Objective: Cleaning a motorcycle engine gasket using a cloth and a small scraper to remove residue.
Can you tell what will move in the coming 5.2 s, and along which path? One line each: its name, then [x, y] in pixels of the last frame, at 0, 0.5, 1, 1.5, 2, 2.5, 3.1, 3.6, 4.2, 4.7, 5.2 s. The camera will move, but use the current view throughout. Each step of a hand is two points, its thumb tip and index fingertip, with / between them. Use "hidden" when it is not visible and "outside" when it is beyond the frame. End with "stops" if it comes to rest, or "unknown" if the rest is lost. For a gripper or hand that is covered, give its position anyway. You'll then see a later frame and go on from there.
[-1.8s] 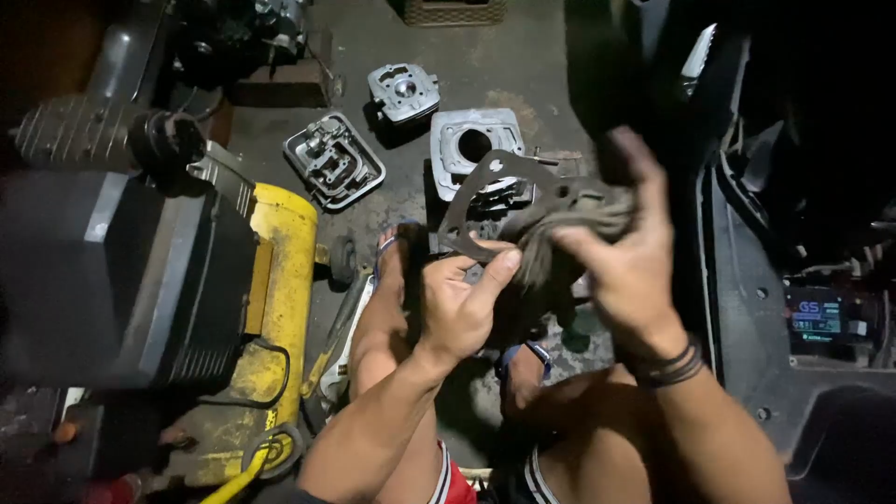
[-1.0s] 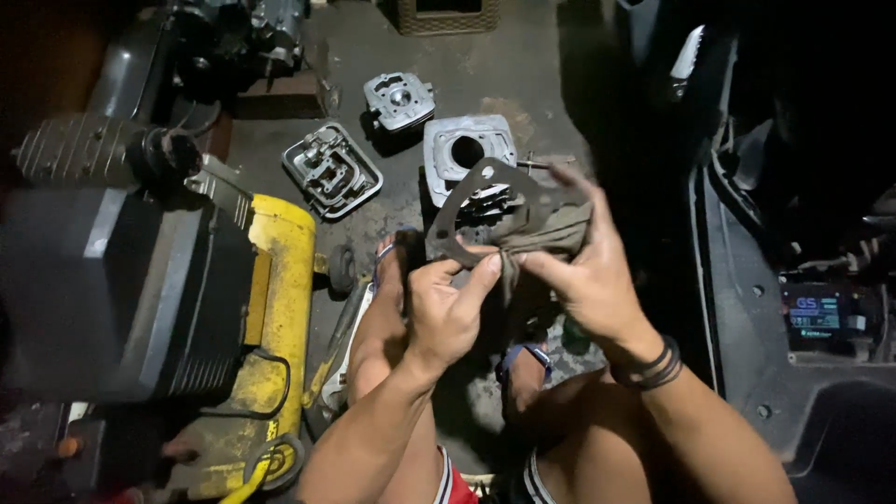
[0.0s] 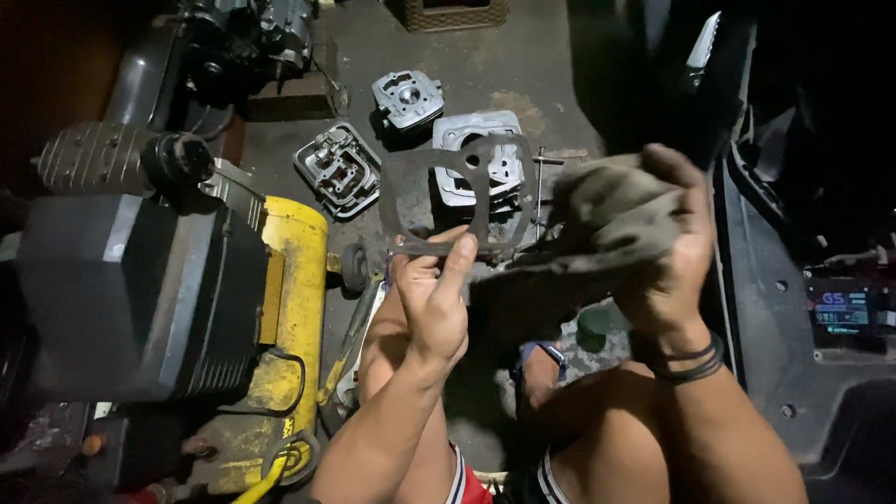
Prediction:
dark gray metal engine gasket: [456, 193] [468, 210] [475, 214] [479, 213] [494, 212] [510, 222] [485, 193] [486, 200] [488, 199] [475, 184] [501, 186]
olive-gray cloth rag: [602, 224] [552, 244] [553, 230] [546, 242] [555, 237] [580, 232] [534, 255] [539, 252] [591, 221] [629, 250] [522, 265]
left hand: [467, 243]/[477, 234] [497, 254]/[492, 249] [488, 257]/[484, 251] [489, 253]/[486, 252] [506, 252]/[505, 254] [533, 262]/[529, 258] [502, 229]/[500, 230] [504, 237]/[501, 239] [425, 222]/[437, 230] [417, 220]/[430, 222] [442, 223]/[452, 229]
right hand: [628, 209]/[661, 154] [541, 223]/[579, 159] [540, 225]/[603, 131] [531, 241]/[564, 160] [556, 223]/[597, 146] [577, 214]/[615, 165] [512, 269]/[526, 190] [544, 241]/[579, 153] [617, 201]/[636, 169] [635, 227]/[623, 245] [518, 262]/[534, 246]

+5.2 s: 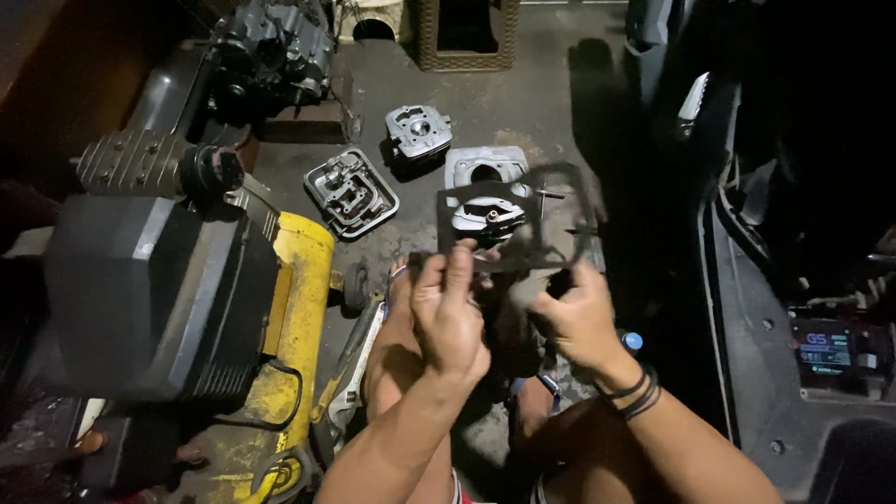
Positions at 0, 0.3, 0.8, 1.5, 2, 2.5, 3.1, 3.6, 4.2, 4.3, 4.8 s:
dark gray metal engine gasket: [514, 220] [542, 229] [552, 216] [541, 221] [531, 222] [546, 232] [528, 221] [516, 210] [501, 207] [502, 211] [516, 215]
olive-gray cloth rag: [529, 294] [532, 277] [569, 284] [558, 281] [557, 274] [577, 274] [585, 275] [549, 279] [555, 263] stops
left hand: [458, 250]/[466, 256] [494, 267]/[506, 277] [516, 282]/[521, 290] [525, 287]/[521, 291] [525, 281]/[518, 287] [526, 287]/[529, 289] [495, 266]/[500, 286] [515, 277]/[518, 290] [513, 273]/[510, 284] [517, 273]/[515, 282] [529, 277]/[526, 295]
right hand: [526, 291]/[541, 277] [518, 282]/[524, 286] [604, 248]/[578, 273] [540, 291]/[545, 286] [546, 279]/[551, 270] [580, 259]/[568, 279] [599, 249]/[576, 280] [561, 254]/[553, 267] [548, 253]/[558, 250] [559, 242]/[560, 247] [567, 239]/[559, 247]

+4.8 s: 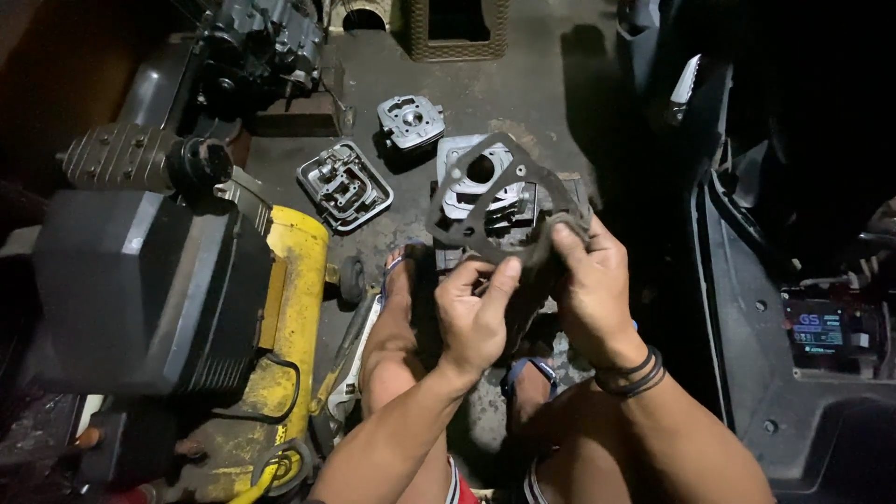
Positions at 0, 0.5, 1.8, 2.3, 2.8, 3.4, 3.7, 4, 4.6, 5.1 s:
dark gray metal engine gasket: [504, 202] [505, 208] [453, 222] [455, 220] [470, 228] [508, 234] [516, 241] [512, 243] [505, 214] [502, 219]
olive-gray cloth rag: [549, 252] [559, 249] [527, 252] [519, 256] [524, 261] [570, 247] [576, 250] [571, 254] [552, 259] [554, 259]
left hand: [518, 264]/[516, 283] [531, 276]/[528, 293] [464, 251]/[464, 265] [463, 254]/[468, 268] [474, 253]/[465, 268] [498, 262]/[491, 272] [506, 268]/[499, 275] [508, 272]/[499, 273] [520, 266]/[520, 271] [509, 267]/[516, 277]
right hand: [556, 224]/[548, 233] [566, 226]/[556, 247] [502, 259]/[533, 236] [522, 238]/[520, 263] [520, 242]/[529, 239] [573, 215]/[572, 230] [563, 231]/[573, 227] [564, 229]/[567, 235] [544, 241]/[548, 241] [547, 239]/[550, 245]

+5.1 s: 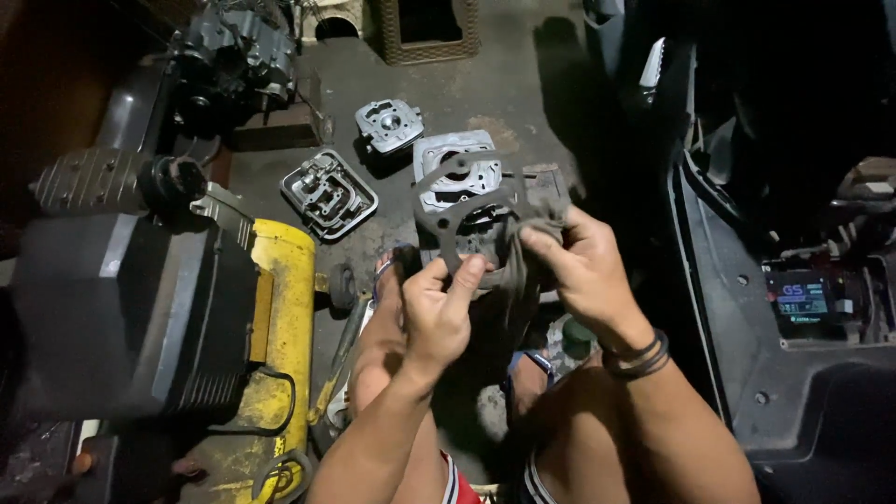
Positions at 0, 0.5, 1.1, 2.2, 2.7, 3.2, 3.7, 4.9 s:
dark gray metal engine gasket: [473, 213] [501, 229] [503, 240] [486, 186] [471, 221] [486, 227] [485, 227] [428, 229]
olive-gray cloth rag: [526, 249] [537, 248] [552, 241] [532, 257] [524, 255] [539, 251] [535, 259] [544, 251]
left hand: [483, 260]/[492, 270] [481, 260]/[480, 293] [479, 258]/[477, 296] [485, 247]/[492, 254] [489, 251]/[494, 256] [498, 262]/[500, 270] [487, 262]/[494, 272] [436, 262]/[442, 279]
right hand: [518, 230]/[522, 236] [528, 223]/[538, 228] [558, 200]/[560, 244] [536, 213]/[541, 254] [526, 224]/[535, 252] [534, 220]/[539, 227] [527, 236]/[535, 244] [556, 240]/[573, 205]

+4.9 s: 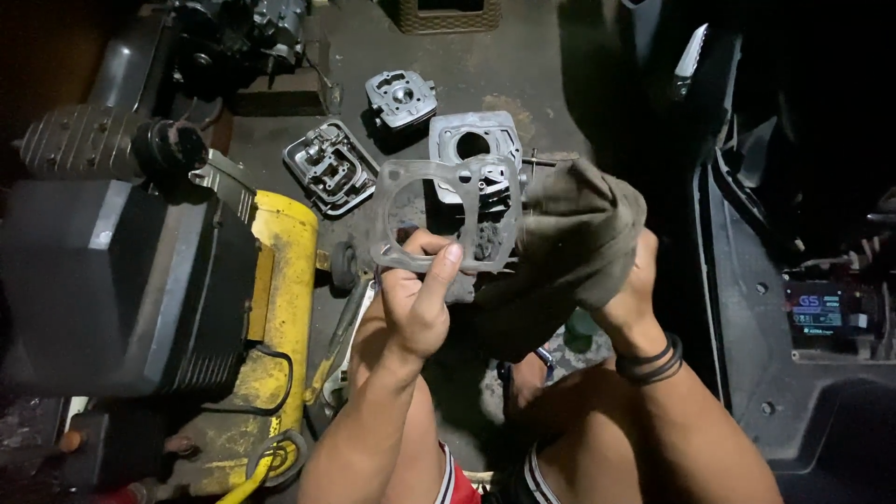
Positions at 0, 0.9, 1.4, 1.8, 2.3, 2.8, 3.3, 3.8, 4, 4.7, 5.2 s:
dark gray metal engine gasket: [448, 214] [457, 202] [499, 231] [498, 230] [486, 229] [491, 230] [499, 231] [495, 234] [500, 232] [494, 242] [504, 223]
olive-gray cloth rag: [567, 245] [556, 250] [535, 250] [544, 249] [533, 241] [539, 242] [547, 239] [542, 239] [552, 233] [558, 257] [568, 253]
left hand: [456, 250]/[460, 268] [457, 242]/[475, 267] [479, 262]/[472, 301] [501, 260]/[502, 270] [487, 256]/[486, 271] [493, 257]/[494, 272] [499, 262]/[499, 270] [494, 259]/[495, 270] [499, 260]/[499, 271] [482, 256]/[469, 260] [517, 262]/[516, 259]
right hand: [581, 234]/[602, 199] [572, 201]/[557, 199] [513, 258]/[526, 251] [538, 225]/[538, 273] [533, 215]/[518, 246] [540, 214]/[523, 249] [551, 209]/[534, 240] [515, 247]/[522, 221] [529, 229]/[534, 216] [545, 266]/[544, 251] [577, 214]/[556, 239]

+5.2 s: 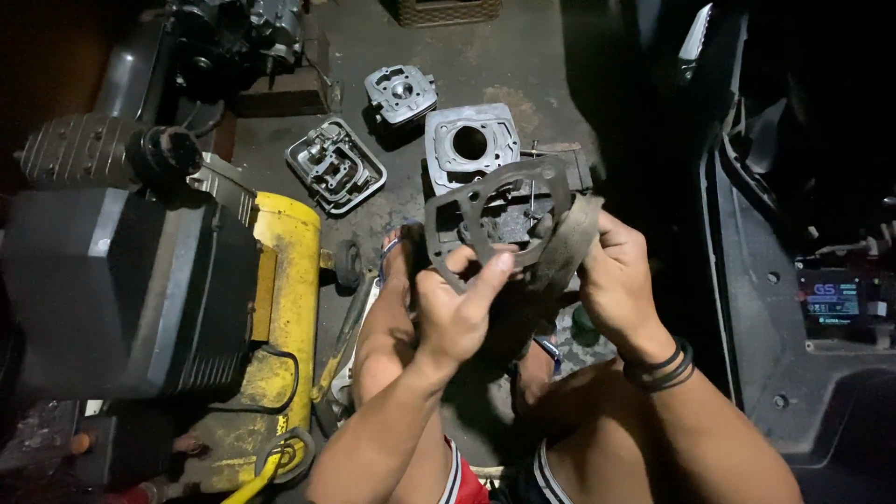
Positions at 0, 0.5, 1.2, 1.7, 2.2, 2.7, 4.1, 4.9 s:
dark gray metal engine gasket: [497, 220] [493, 239] [423, 207] [470, 232] [499, 244] [529, 175] [696, 88] [614, 135]
olive-gray cloth rag: [563, 249] [562, 257] [597, 225] [590, 230] [573, 249] [578, 240] [651, 204] [594, 237]
left hand: [511, 259]/[510, 256] [500, 279]/[497, 277] [441, 243]/[426, 222] [479, 271]/[472, 245] [493, 281]/[484, 250] [461, 260]/[447, 216] [545, 338]/[485, 203] [552, 308]/[544, 220]
right hand: [571, 209]/[551, 235] [561, 212]/[549, 253] [582, 215]/[567, 228] [551, 244]/[550, 239] [568, 242]/[553, 243] [600, 211]/[580, 217] [705, 174]/[689, 160] [629, 216]/[583, 186]

